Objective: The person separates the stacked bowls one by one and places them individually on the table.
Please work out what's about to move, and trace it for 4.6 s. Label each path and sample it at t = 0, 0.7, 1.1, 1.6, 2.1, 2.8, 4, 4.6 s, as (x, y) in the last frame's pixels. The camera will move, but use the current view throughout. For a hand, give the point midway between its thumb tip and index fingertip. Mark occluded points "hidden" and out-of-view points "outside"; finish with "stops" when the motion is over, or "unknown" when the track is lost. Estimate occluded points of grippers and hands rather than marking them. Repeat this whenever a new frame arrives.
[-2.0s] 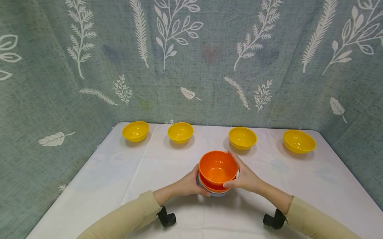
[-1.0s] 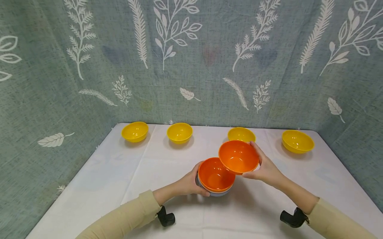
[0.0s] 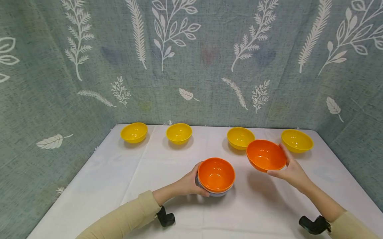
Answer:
large orange bowl: (266, 156) (291, 158) (300, 160) (310, 166) (313, 171) stops
right hand: (266, 155) (291, 159) (301, 160) (311, 164) (314, 168) (317, 174) (249, 159) (221, 169)

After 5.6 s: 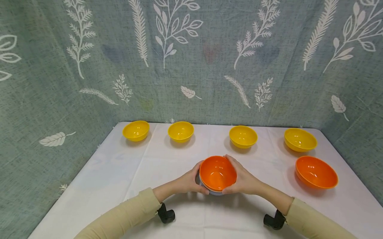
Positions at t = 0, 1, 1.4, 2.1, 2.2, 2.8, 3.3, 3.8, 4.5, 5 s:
small orange bowl: (218, 173) (221, 166) (234, 159) (251, 159) (251, 159) (249, 165) stops
white bowl: (217, 191) (217, 191) (217, 191) (217, 191) (217, 191) (217, 191) (217, 191) (217, 191) (217, 191) (221, 177)
right hand: (216, 171) (220, 164) (232, 157) (248, 157) (249, 158) (247, 162) (245, 164) (245, 163) (239, 165) (227, 185)

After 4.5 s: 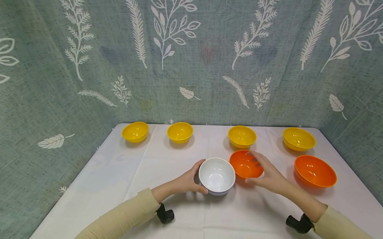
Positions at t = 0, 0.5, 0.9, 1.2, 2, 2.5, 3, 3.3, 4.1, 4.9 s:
white bowl: (217, 175) (218, 175) (215, 175) (211, 175) (208, 174) (208, 174) (208, 172) (203, 165) (178, 156) (172, 161)
blue bowl: (217, 193) (217, 194) (216, 193) (212, 192) (209, 191) (208, 192) (209, 191) (210, 184) (208, 176) (209, 176)
left hand: (200, 173) (202, 172) (201, 172) (197, 172) (194, 171) (195, 171) (195, 170) (191, 163) (167, 155) (162, 160)
right hand: (238, 165) (226, 185) (224, 184) (219, 182) (208, 176) stops

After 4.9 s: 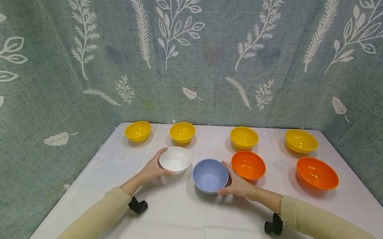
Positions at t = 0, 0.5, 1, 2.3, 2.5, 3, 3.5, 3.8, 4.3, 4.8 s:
blue bowl: (211, 176) (211, 176) (211, 176) (213, 177) (213, 177) (211, 175) (179, 146) (146, 135) (129, 147) (129, 155)
right hand: (212, 175) (212, 175) (212, 174) (216, 178) (216, 178) (217, 177) (222, 182) (230, 183) (238, 188) (245, 191)

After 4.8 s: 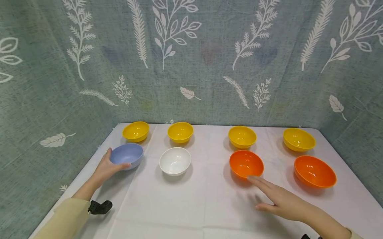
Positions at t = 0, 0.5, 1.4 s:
left hand: (113, 155) (114, 153) (122, 150)

